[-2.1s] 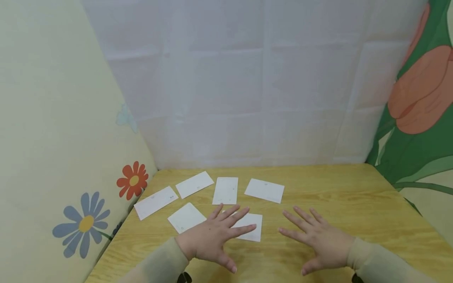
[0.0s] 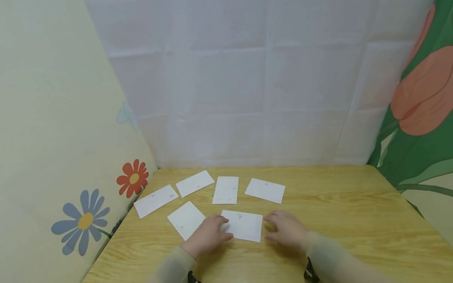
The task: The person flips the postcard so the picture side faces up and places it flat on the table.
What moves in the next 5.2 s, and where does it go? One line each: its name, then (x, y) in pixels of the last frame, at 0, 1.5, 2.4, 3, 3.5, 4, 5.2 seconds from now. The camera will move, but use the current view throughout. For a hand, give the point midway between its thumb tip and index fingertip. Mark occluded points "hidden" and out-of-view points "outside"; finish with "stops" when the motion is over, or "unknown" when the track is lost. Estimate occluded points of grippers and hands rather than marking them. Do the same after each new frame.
red postcard with white back: (241, 226) (251, 230) (265, 239) (270, 243) stops
left hand: (216, 226) (222, 231) (235, 241) (239, 246) (238, 243) (237, 237) (237, 235)
right hand: (249, 225) (252, 228) (267, 235) (272, 240) (272, 240) (271, 238) (271, 234)

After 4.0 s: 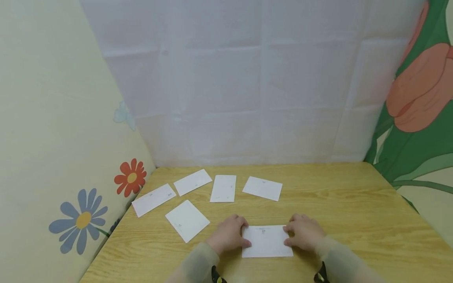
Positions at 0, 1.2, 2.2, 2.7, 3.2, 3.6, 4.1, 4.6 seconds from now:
red postcard with white back: (267, 241) (266, 241) (267, 240) (266, 240) (264, 233) (263, 223) (263, 218) (263, 226)
left hand: (235, 234) (235, 233) (234, 231) (232, 227) (231, 218) (229, 212) (229, 218) (230, 231)
right hand: (269, 236) (268, 231) (267, 229) (268, 224) (267, 218) (267, 212) (268, 216) (269, 231)

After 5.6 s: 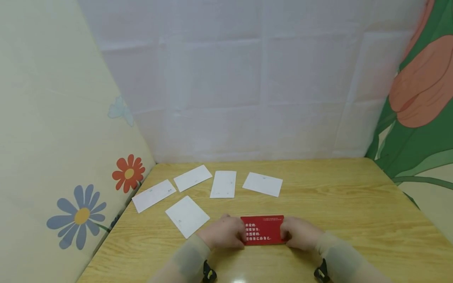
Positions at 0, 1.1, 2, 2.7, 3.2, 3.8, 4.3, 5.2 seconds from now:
red postcard with white back: (263, 230) (263, 231) (273, 227) (293, 222) (312, 216) (327, 207) (337, 201) (344, 194)
dark green postcard with white back: (188, 216) (188, 216) (188, 216) (188, 216) (188, 216) (191, 220) (213, 226) (243, 234)
left hand: (230, 243) (231, 235) (228, 231) (204, 223) (181, 216) (177, 218) (192, 228) (219, 240)
right hand: (270, 241) (256, 227) (257, 238) (276, 233) (294, 225) (308, 215) (318, 208) (326, 201)

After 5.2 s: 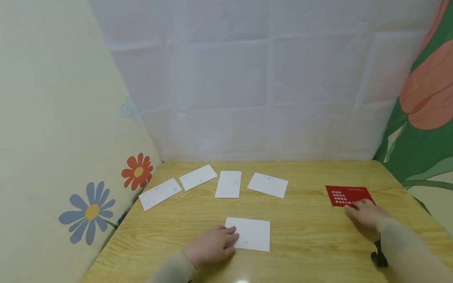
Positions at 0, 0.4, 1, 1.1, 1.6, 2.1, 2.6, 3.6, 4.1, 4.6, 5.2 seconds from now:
dark green postcard with white back: (247, 234) (261, 239) (267, 237) stops
left hand: (223, 239) (234, 242) (243, 241) (244, 241) (243, 241) (243, 241) (243, 241) (240, 237) (236, 227) stops
right hand: (332, 204) (334, 202) (337, 203) (336, 203) (336, 204) (333, 201) (313, 201) (273, 224) (267, 225) stops

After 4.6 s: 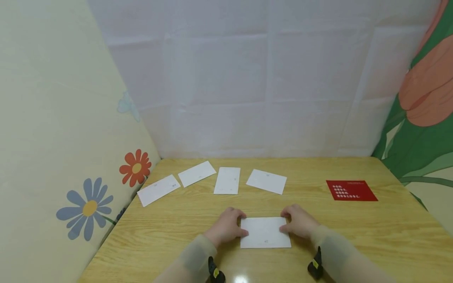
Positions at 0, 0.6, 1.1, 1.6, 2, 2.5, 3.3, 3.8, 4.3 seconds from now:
dark green postcard with white back: (265, 233) (265, 233) (265, 233) (265, 234) (265, 235) (266, 235) (265, 232) (263, 230) (264, 222)
left hand: (233, 223) (233, 224) (232, 226) (233, 227) (233, 227) (234, 228) (231, 221) (231, 218) (228, 214)

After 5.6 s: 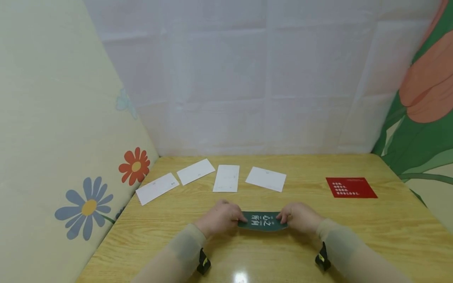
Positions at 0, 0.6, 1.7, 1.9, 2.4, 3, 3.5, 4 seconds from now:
dark green postcard with white back: (263, 221) (263, 225) (262, 226) (262, 226) (263, 228) (278, 231) (290, 231) (296, 230)
left hand: (227, 220) (228, 228) (231, 223) (232, 220) (232, 226) (242, 244) (255, 251) (256, 250)
right hand: (271, 221) (269, 226) (265, 232) (265, 233) (265, 230) (267, 225) (268, 228) (272, 231)

